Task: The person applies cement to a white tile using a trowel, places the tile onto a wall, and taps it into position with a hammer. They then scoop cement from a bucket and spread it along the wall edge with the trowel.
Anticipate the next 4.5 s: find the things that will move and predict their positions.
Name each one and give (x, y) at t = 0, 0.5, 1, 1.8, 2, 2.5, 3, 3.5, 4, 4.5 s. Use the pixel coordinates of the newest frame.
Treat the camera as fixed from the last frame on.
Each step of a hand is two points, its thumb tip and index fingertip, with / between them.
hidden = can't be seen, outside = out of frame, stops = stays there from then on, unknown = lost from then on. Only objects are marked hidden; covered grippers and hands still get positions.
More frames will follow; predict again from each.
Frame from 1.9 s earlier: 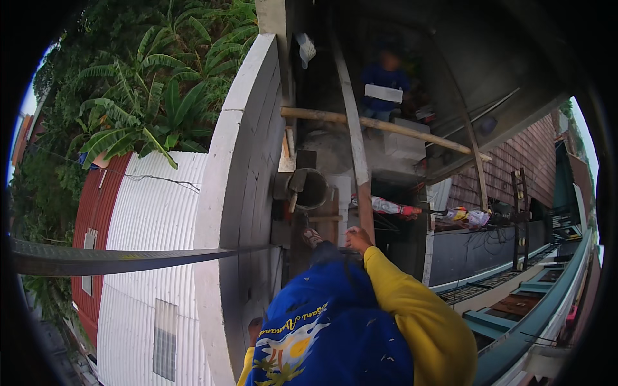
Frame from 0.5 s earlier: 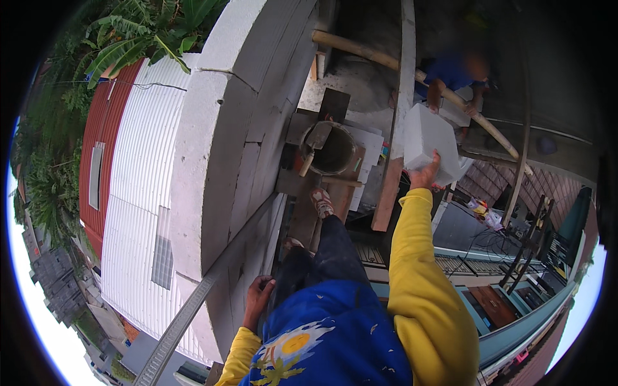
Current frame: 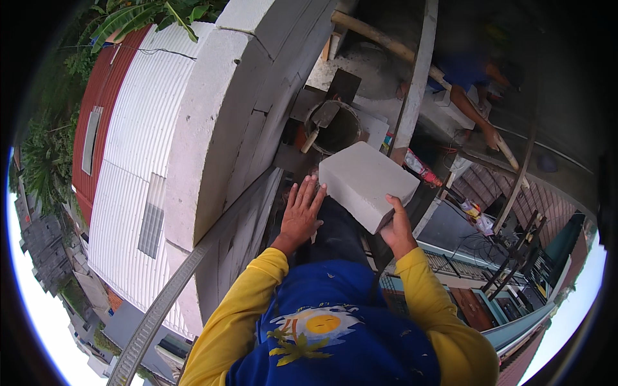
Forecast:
white concrete block: (368, 184) (290, 180) (282, 171) (297, 147) (299, 144) (311, 136) stops
wooden-handled cement trowel: (321, 123) (321, 123) (323, 122) (330, 128) (333, 129) (339, 139) (334, 154) (333, 149) (334, 140) (338, 145)
left hand: (321, 224)/(323, 186) (291, 237)/(278, 209) (278, 217)/(254, 199) (291, 196)/(270, 174) (291, 192)/(270, 170) (298, 184)/(276, 160) (299, 183)/(278, 159) (297, 184)/(272, 161) (299, 185)/(280, 160) (300, 184)/(279, 161)
right hand: (388, 196)/(383, 190) (307, 184)/(309, 195) (314, 130)/(323, 136) (335, 133)/(340, 133) (342, 138)/(348, 137) (345, 158)/(349, 151) (340, 173)/(346, 166) (342, 171)/(347, 164) (340, 165)/(345, 158) (342, 172)/(349, 165)

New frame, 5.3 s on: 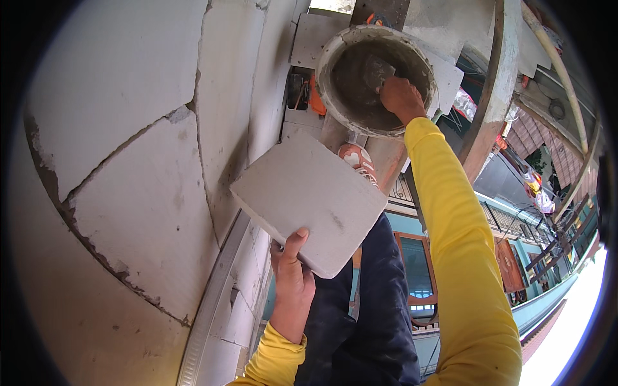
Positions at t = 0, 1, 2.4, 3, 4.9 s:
white concrete block: (309, 201) (317, 172) (316, 167) (319, 164) (290, 303)
wooden-handled cement trowel: (380, 75) (387, 150) (387, 139) (382, 144) (403, 144)
left hand: (301, 232)/(292, 221) (279, 201)/(312, 191) (282, 198)/(315, 185) (278, 200)/(316, 187) (286, 327)/(306, 292)
right hand: (380, 90)/(388, 90) (395, 189)/(406, 176) (398, 193)/(409, 173) (386, 187)/(396, 174) (295, 321)/(275, 300)

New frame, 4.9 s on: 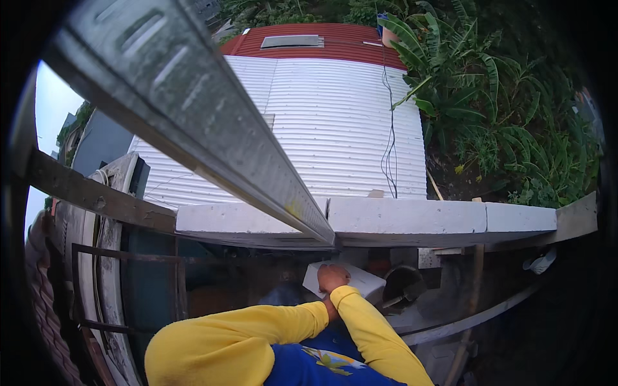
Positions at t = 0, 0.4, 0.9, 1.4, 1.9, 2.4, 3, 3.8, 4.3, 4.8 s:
white concrete block: (348, 282) (294, 265) (264, 275) (216, 279) (139, 244) (138, 242) (143, 240) (151, 244) (157, 237) (162, 232)
left hand: (351, 283)/(352, 286) (302, 265)/(306, 266) (286, 268)/(289, 271) (247, 266)/(245, 280) (147, 230)/(144, 245) (135, 233)/(138, 239) (137, 225)/(144, 236) (146, 239)/(156, 244) (150, 234)/(159, 238) (153, 230)/(161, 233)
right hand: (319, 288)/(326, 274) (279, 275)/(279, 257) (268, 295)/(265, 262) (219, 292)/(206, 262) (133, 247)/(135, 221) (131, 241)/(132, 215) (138, 238)/(137, 216) (146, 246)/(148, 223) (151, 240)/(154, 216) (157, 234)/(159, 210)

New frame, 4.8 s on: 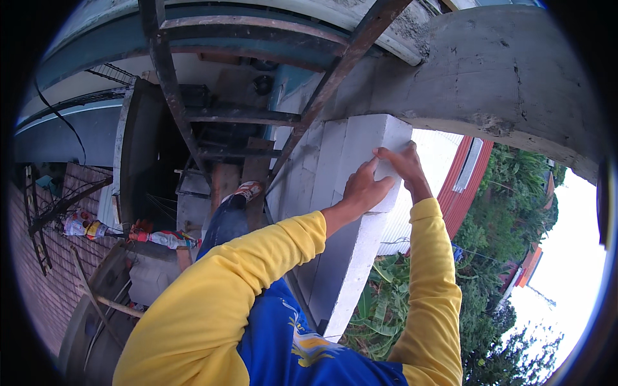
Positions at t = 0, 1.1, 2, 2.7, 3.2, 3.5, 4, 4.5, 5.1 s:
left hand: (388, 181)/(374, 155) (379, 171)/(373, 161) (372, 184)/(357, 157) (374, 183)/(360, 148) (371, 182)/(357, 149) (376, 179)/(363, 138) (374, 178)/(361, 138) (375, 180)/(362, 140) (378, 181)/(365, 139)
right hand: (376, 153)/(402, 147) (376, 152)/(400, 149) (370, 151)/(400, 147) (370, 148)/(398, 149) (390, 143)/(406, 147) (462, 146)/(451, 159) (463, 157)/(452, 172) (453, 165)/(440, 177) (427, 145)/(423, 150)

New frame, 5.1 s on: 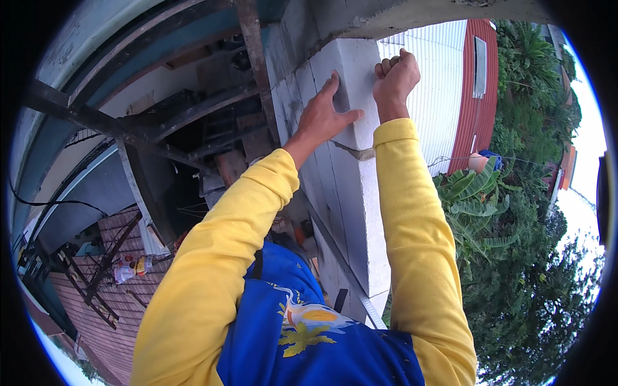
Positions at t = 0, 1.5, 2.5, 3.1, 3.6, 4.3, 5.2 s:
wooden-handled cement trowel: hidden hidden hidden hidden hidden (345, 372) (290, 275)
left hand: (362, 115)/(330, 73) (420, 319)/(425, 304) (401, 305)/(390, 301) (407, 358)/(420, 342) (407, 333)/(406, 329) (416, 282)/(423, 263) (390, 256)/(398, 241)
right hand: (407, 52)/(404, 59) outside outside/(475, 381) outside outside (357, 356)/(347, 347) (280, 263)/(275, 267)

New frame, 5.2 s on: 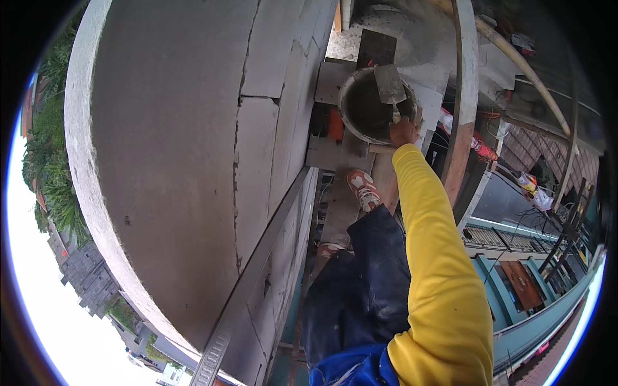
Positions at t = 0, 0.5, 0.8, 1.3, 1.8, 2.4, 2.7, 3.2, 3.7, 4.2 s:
wooden-handled cement trowel: (391, 92) (384, 150) (328, 269) (272, 361) (275, 341) (270, 358) (276, 348) (278, 348) (278, 351) (275, 365)
left hand: (212, 375)/(206, 369) (218, 370)/(206, 363) (225, 360)/(207, 355) outside (359, 372)/(359, 370) (380, 363)/(381, 360) (384, 359)/(386, 355) (397, 351)/(401, 346) (364, 379)/(364, 378) outside
right hand: (392, 125)/(405, 120) (396, 172)/(409, 159) (384, 272)/(381, 249) (287, 377)/(274, 370) (285, 339)/(275, 332) (283, 353)/(271, 350) (287, 341)/(276, 337) (286, 337)/(277, 332) (285, 342)/(277, 337) (284, 358)/(276, 352)

